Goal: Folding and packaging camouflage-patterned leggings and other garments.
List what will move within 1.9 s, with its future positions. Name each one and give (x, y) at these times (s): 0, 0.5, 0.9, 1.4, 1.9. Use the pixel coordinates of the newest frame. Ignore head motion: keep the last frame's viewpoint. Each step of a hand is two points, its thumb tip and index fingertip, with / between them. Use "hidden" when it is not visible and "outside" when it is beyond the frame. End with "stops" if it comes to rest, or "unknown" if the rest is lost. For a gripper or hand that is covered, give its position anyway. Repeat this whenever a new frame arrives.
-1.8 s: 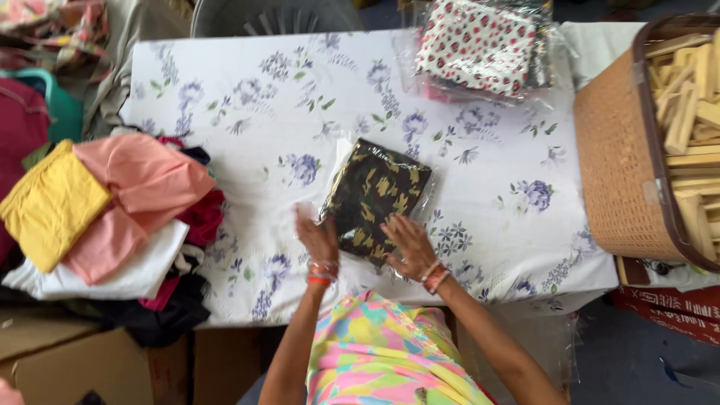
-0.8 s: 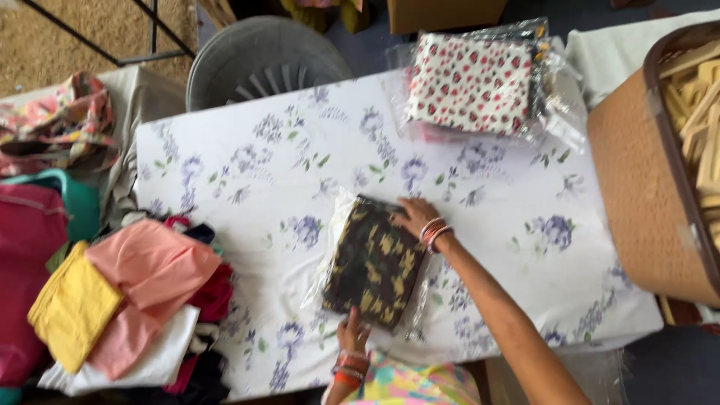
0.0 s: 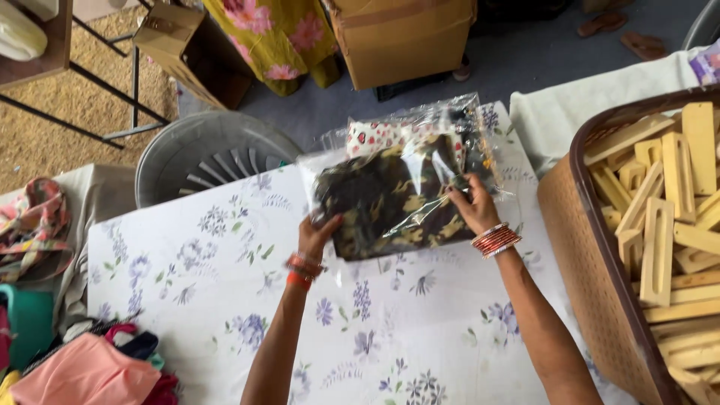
green camouflage garment in clear plastic bag: (394, 198) (412, 178) (421, 157) (424, 149) (421, 156)
left hand: (338, 219)/(333, 207) (363, 184)/(338, 185) (379, 178)/(350, 185) (409, 168)/(378, 140) (392, 147)/(374, 130)
right hand: (446, 193)/(451, 183) (456, 185)/(484, 165) (466, 148)/(488, 118) (453, 133)/(463, 100) (440, 121)/(443, 104)

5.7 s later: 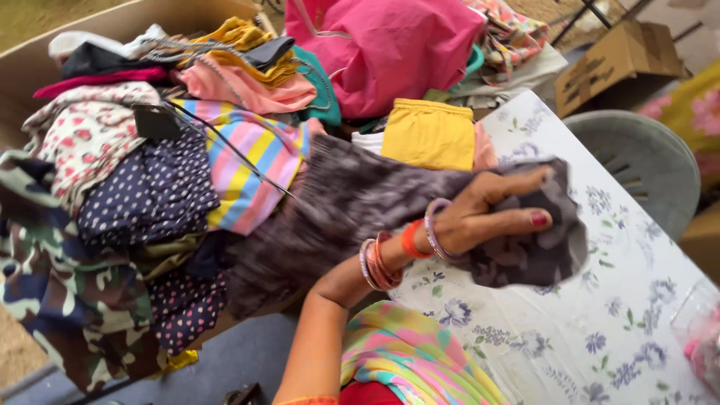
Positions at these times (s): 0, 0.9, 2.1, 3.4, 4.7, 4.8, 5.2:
grey camouflage leggings: (388, 208) outside (551, 336) (530, 327) (582, 345) (571, 341) (548, 330)
left hand: (540, 220)/(546, 207) (596, 382)/(628, 303) (465, 296)/(478, 299) (460, 237)/(458, 229) (588, 305)/(605, 309) (579, 290)/(594, 294) (506, 269)/(488, 267)

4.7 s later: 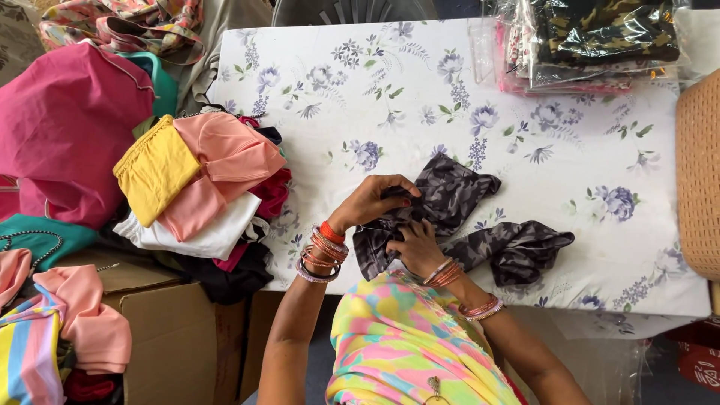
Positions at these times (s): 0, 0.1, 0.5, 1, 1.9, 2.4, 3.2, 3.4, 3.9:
grey camouflage leggings: (444, 219) (439, 221) (430, 220) (420, 223) (427, 220) (457, 223) (406, 227) (417, 211) (386, 151)
left hand: (406, 202)/(417, 194) (397, 193)/(408, 185) (373, 201)/(364, 210) (291, 208)/(290, 194) (352, 200)/(345, 188) (402, 236)/(401, 202) (392, 205)/(398, 179) (401, 149)/(399, 140) (309, 42)/(296, 44)
right hand: (400, 252)/(391, 250) (403, 259)/(395, 260) (389, 270)/(387, 262) (401, 276)/(387, 269) (395, 259)/(391, 250) (420, 220)/(415, 220) (460, 257)/(463, 243) (476, 212)/(464, 190) (472, 248)/(480, 222)

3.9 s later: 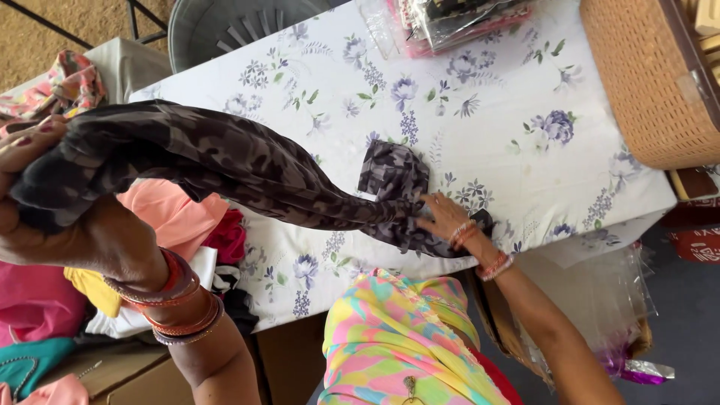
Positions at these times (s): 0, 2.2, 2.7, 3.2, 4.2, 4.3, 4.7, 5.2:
grey camouflage leggings: (276, 180) (405, 176) (387, 181) (370, 205) (323, 178) (325, 175) (348, 176) (346, 169)
right hand: (420, 228)/(420, 200) (521, 158)/(513, 139) (538, 169)/(517, 148) (518, 180)/(521, 173) (519, 158)/(533, 146) (522, 164)/(534, 154) (579, 132)/(589, 138) (538, 163)/(567, 165)

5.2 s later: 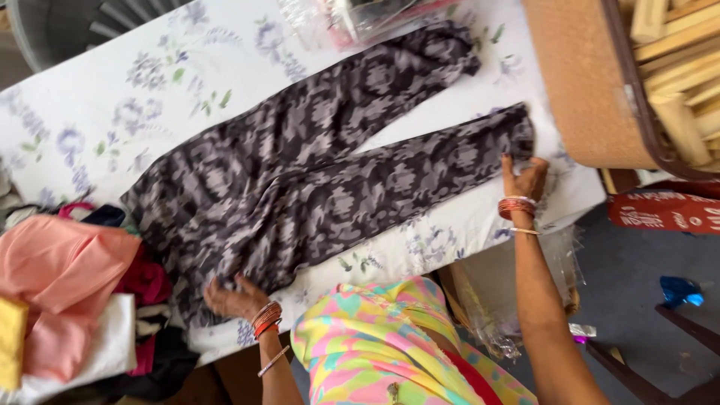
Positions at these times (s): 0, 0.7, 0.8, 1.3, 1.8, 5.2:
grey camouflage leggings: (309, 180) (306, 202) (306, 202) (315, 196) (331, 187) (372, 206)
left hand: (238, 272)/(216, 277) (213, 330)/(179, 340) (224, 334)/(187, 350) (341, 246)/(328, 220) (282, 249)/(258, 234) (206, 233)/(201, 238)
right hand: (508, 157)/(535, 157) (544, 165)/(537, 146) (545, 165)/(542, 148) (391, 235)/(386, 201) (524, 141)/(553, 115) (557, 148)/(565, 140)

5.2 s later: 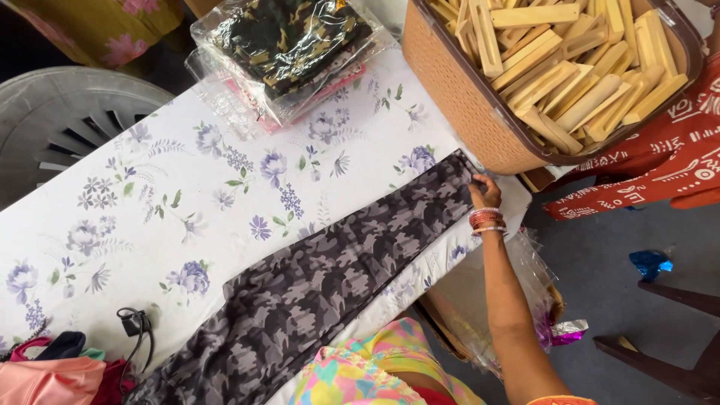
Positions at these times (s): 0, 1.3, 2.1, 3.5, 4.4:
grey camouflage leggings: (326, 281) (296, 299) (305, 296) (301, 270) (289, 274)
left hand: (161, 367)/(158, 373) (206, 309)/(200, 302) (203, 314)/(197, 311) outside outside
right hand: (470, 181)/(474, 172) (437, 175)/(451, 160) (406, 192)/(421, 169) (451, 173)/(468, 160) (433, 178)/(444, 161)

